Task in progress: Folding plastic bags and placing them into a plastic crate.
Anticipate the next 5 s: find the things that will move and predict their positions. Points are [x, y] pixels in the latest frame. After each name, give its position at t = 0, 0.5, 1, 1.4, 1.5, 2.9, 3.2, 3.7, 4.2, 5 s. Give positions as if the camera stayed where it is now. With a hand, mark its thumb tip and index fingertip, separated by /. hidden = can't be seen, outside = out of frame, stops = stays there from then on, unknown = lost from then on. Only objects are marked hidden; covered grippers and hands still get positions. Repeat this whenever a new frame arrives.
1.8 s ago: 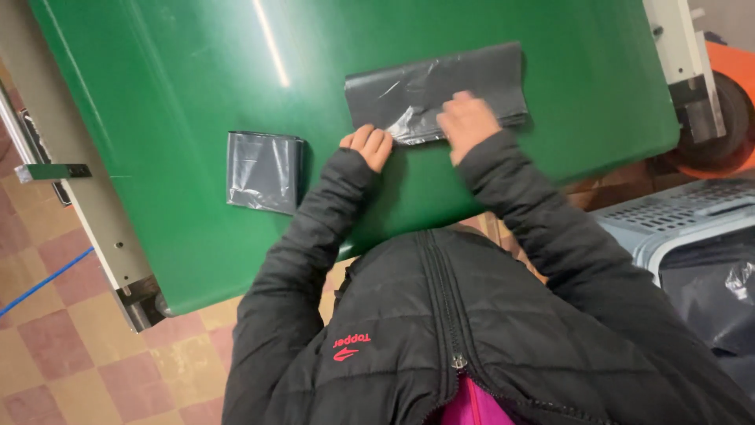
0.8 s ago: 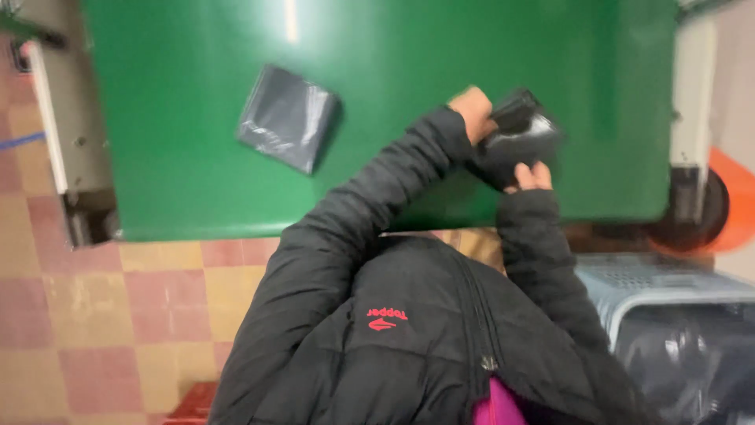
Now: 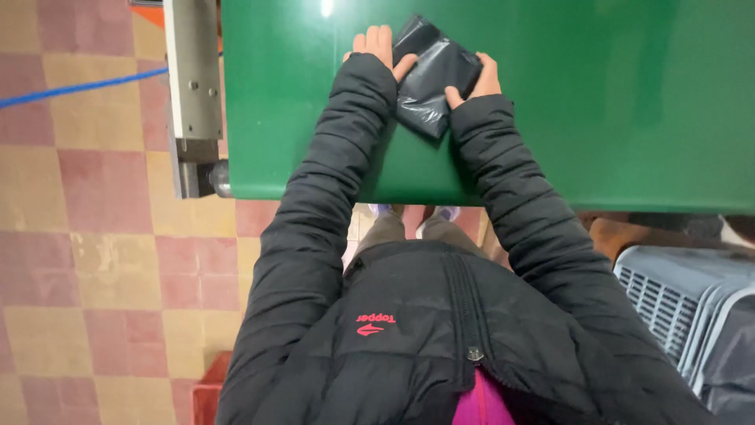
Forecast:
folded black plastic bag: [413, 90] [452, 128] [612, 372] [557, 368] [555, 369] hidden hidden hidden hidden hidden
black plastic bag: [434, 76] [499, 140] [642, 387] [588, 387] [586, 388] hidden hidden hidden hidden hidden
black plastic bag: hidden hidden hidden hidden hidden [566, 73] [589, 41] outside [535, 11] [557, 42]
left hand: [413, 58]/[384, 38] [465, 137]/[483, 122] [635, 404]/[680, 406] [561, 412]/[611, 412] [556, 411]/[607, 413] [474, 172]/[492, 161] [520, 170]/[535, 157] outside outside outside/[467, 11]
right hand: [451, 86]/[483, 55] [499, 150]/[526, 101] [678, 422]/outside [611, 415]/[634, 416] outside [567, 191]/[570, 169] [620, 196]/[660, 184] outside outside [605, 92]/[607, 78]

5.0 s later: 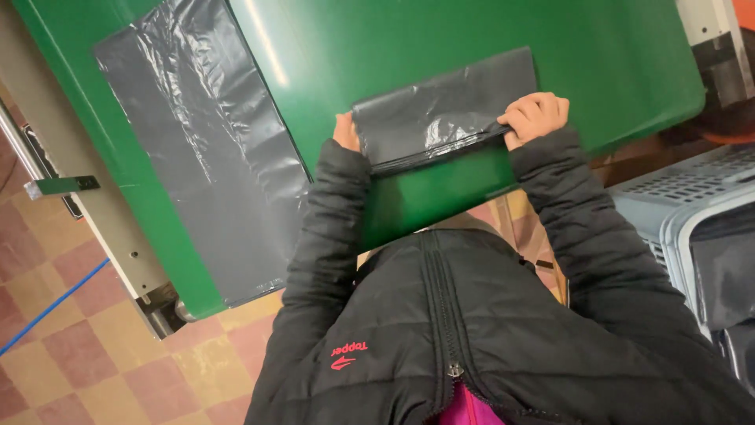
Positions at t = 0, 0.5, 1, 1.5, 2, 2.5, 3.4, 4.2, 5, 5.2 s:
black plastic bag: [444, 110] [472, 108] [500, 93] [493, 118] stops
black plastic bag: [206, 142] [206, 142] [206, 142] [206, 142] [258, 146] [298, 140] [298, 114] [291, 153] [334, 143] [347, 143]
left hand: [341, 108]/[371, 102] [415, 174]/[415, 166] [447, 74]/[441, 96] [413, 147]/[396, 134] [307, 273]/[291, 254] [242, 259]/[240, 246] [190, 98]/[163, 89] [244, 225]/[216, 204] [274, 161]/[274, 160] [293, 150]/[274, 147]
right hand: [510, 129]/[502, 120] [481, 152]/[479, 141] [515, 134]/[511, 137] [542, 131]/[550, 121] [333, 273]/[303, 253] [395, 193]/[390, 181] [274, 52]/[277, 20] [322, 174]/[312, 170] [344, 166]/[340, 159] [355, 163]/[358, 160]

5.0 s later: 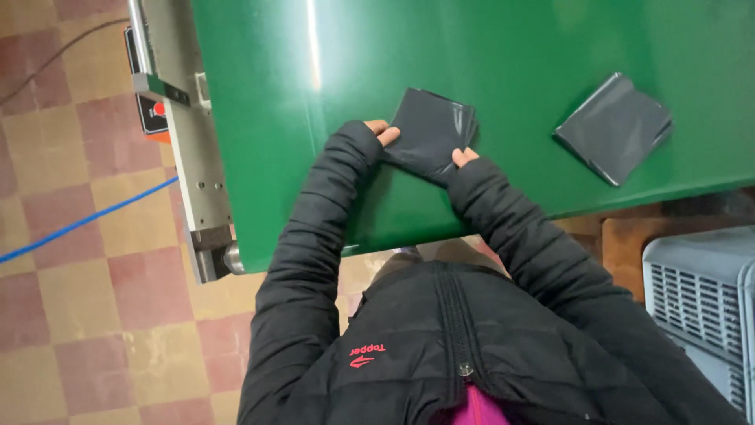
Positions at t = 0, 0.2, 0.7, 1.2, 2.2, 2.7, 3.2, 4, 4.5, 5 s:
black plastic bag: [615, 129] [615, 129] [642, 106] [618, 115] [718, 255] outside hidden hidden hidden hidden
black plastic bag: [429, 135] [440, 138] [629, 110] [616, 112] [719, 252] outside hidden hidden hidden hidden
black plastic bag: hidden hidden hidden hidden hidden hidden hidden [650, 45] [645, 80] [619, 60]
left hand: [396, 130]/[387, 131] [416, 124]/[396, 118] [598, 93]/[578, 84] [613, 96]/[599, 74] [718, 268]/outside [603, 237]/[599, 223] [664, 219]/[635, 220] [569, 202]/[593, 167] [568, 202]/[566, 196] [522, 23]/[503, 17]
right hand: [452, 153]/[443, 147] [455, 154]/[450, 154] [665, 115]/[710, 98] [660, 113]/[693, 99] unknown

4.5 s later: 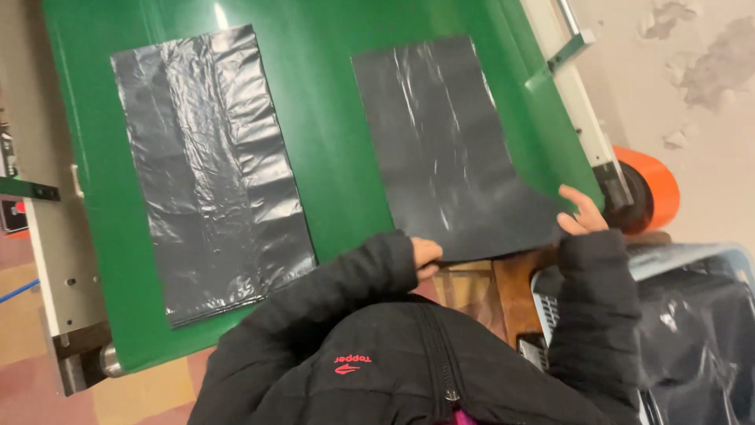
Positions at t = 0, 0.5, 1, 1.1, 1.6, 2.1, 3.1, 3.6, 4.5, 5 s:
black plastic bag: [448, 148] [430, 144] [432, 141] [431, 141] [437, 158] [456, 152] [466, 170] [461, 177] stops
black plastic bag: [214, 175] [214, 175] [214, 175] [214, 175] [214, 175] [214, 175] [214, 175] [219, 206] [272, 161] [271, 165]
left hand: [431, 253]/[429, 248] [366, 106]/[354, 102] [366, 103]/[350, 92] [381, 117]/[368, 108] [353, 164]/[374, 157] [410, 210]/[407, 196] [412, 193]/[389, 174] [289, 298]/[275, 275] [169, 128]/[161, 123] [177, 126]/[165, 122]
right hand: [558, 210]/[565, 189] [483, 83]/[471, 89] [457, 87]/[463, 59] [453, 90]/[457, 69] [491, 171]/[487, 166] [447, 199]/[441, 186] [482, 202]/[486, 196] [306, 288]/[282, 256] [308, 100]/[310, 94] [283, 103]/[285, 77]

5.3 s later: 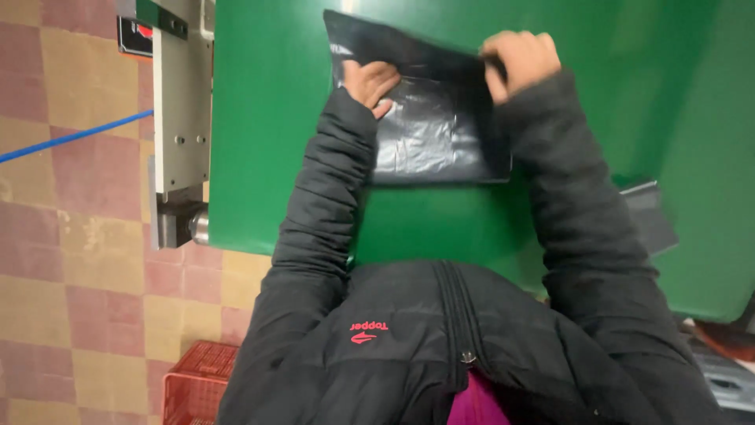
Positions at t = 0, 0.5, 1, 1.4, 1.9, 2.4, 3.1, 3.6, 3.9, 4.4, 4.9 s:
black plastic bag: [646, 218] [646, 218] [646, 218] [646, 218] [623, 181] [596, 171] [638, 285] outside [610, 385] [654, 393] hidden
black plastic bag: [427, 104] [411, 139] [437, 168] [455, 154] [585, 164] [570, 152] [539, 203] outside [627, 395] [663, 396] hidden
left hand: [371, 73]/[389, 69] [341, 168]/[321, 138] [417, 207]/[413, 203] [445, 158]/[427, 149] [598, 164]/[586, 148] [596, 148]/[589, 127] [625, 268]/[665, 271] [631, 357]/[668, 358] [610, 346]/[644, 344] [579, 325]/[602, 320] [543, 331]/[519, 327]
right hand: [490, 70]/[491, 58] [466, 185]/[463, 177] [426, 229]/[413, 219] [471, 192]/[468, 184] [646, 205]/[684, 199] [626, 187]/[679, 180] [643, 285]/[684, 270] outside [639, 420]/outside [650, 392]/[674, 382] outside

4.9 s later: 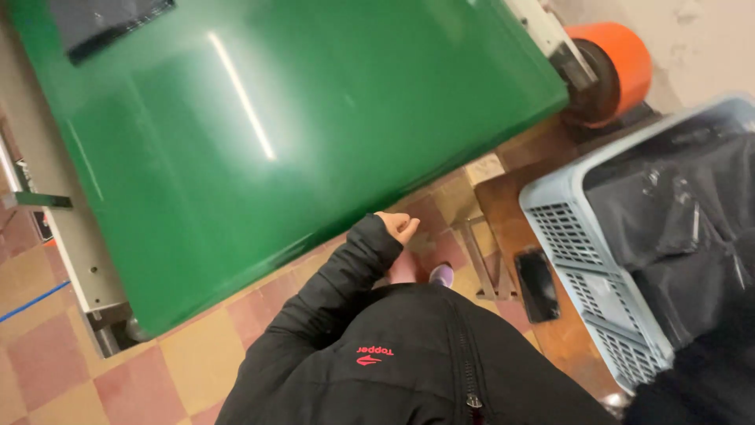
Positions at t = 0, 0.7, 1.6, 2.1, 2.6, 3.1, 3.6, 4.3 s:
black plastic bag: hidden [434, 34] [403, 81] [393, 72] [387, 71] [385, 90] [424, 105] [420, 104]
left hand: [417, 221]/[402, 231] [416, 209]/[428, 185] [346, 82]/[345, 83] [318, 35]/[309, 32] [355, 65]/[356, 61] [317, 94]/[320, 96] [395, 165]/[397, 165] [376, 113]/[362, 103]
right hand: [709, 146]/[721, 115] [536, 175]/[536, 174] [490, 79]/[488, 64] [441, 1]/outside [425, 25]/[423, 9] [435, 115]/[430, 106] [406, 170]/[388, 157] [485, 128]/[496, 121]

